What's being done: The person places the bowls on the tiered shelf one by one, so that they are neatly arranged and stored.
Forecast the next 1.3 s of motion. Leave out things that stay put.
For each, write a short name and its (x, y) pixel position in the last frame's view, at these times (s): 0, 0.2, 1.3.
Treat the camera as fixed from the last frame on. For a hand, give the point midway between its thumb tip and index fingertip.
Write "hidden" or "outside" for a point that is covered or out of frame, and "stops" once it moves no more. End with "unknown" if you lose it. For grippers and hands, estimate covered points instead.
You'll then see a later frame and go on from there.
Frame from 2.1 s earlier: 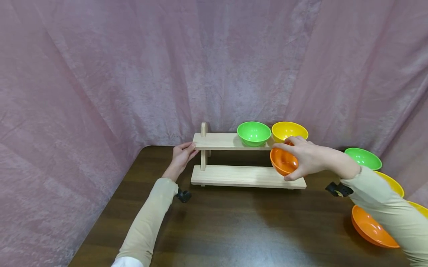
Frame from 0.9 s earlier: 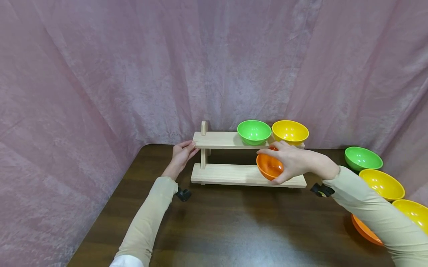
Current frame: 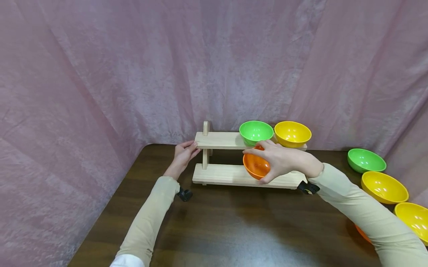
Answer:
orange plastic bowl: (259, 163) (256, 162) (238, 158)
right hand: (249, 167) (245, 166) (229, 162)

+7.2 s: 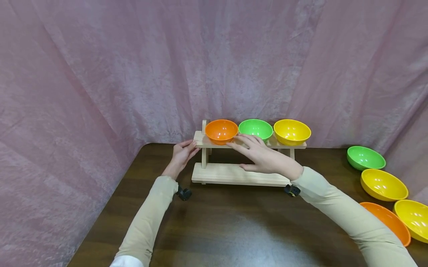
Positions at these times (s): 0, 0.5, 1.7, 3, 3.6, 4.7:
right hand: (231, 155) (237, 162) (257, 177) (287, 186) (307, 195) (335, 203)

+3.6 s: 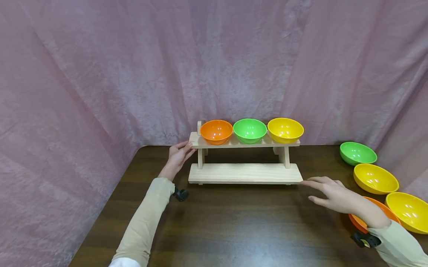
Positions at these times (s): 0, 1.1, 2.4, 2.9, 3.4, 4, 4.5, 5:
orange plastic bowl: (374, 217) (374, 217) hidden hidden (365, 212) (356, 207) (349, 203) (343, 198)
right hand: (302, 191) (329, 198) unknown

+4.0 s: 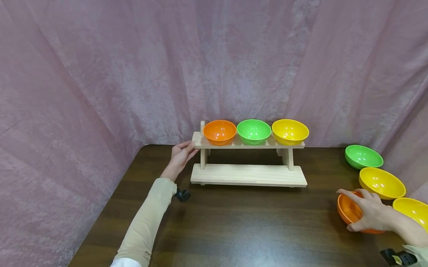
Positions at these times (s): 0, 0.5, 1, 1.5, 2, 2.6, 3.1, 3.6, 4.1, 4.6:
orange plastic bowl: (362, 212) (355, 208) (349, 203) (346, 199) (340, 196) (333, 191) (328, 188) (324, 183) (316, 180) (308, 177)
right hand: (337, 206) (332, 203) (326, 200) (323, 197) (317, 194) (312, 190) (308, 188) (304, 184) (296, 180) (290, 178)

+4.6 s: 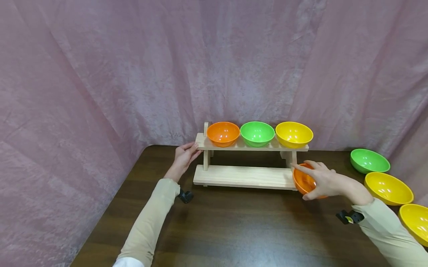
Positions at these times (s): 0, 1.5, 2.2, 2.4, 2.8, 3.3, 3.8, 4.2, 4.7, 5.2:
orange plastic bowl: (312, 180) (299, 175) stops
right hand: (293, 181) (281, 176) (279, 175) (279, 175) (281, 174) (286, 174) (291, 175) (297, 176) (303, 173) (313, 175)

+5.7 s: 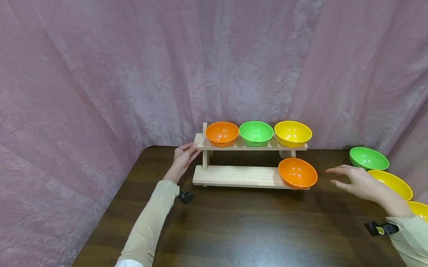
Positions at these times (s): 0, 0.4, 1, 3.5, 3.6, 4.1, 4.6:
yellow plastic bowl: (389, 186) (389, 186) (389, 186) (385, 185) (384, 185) (377, 182) (368, 178)
right hand: (326, 177) (332, 177) (339, 177) (367, 170) unknown

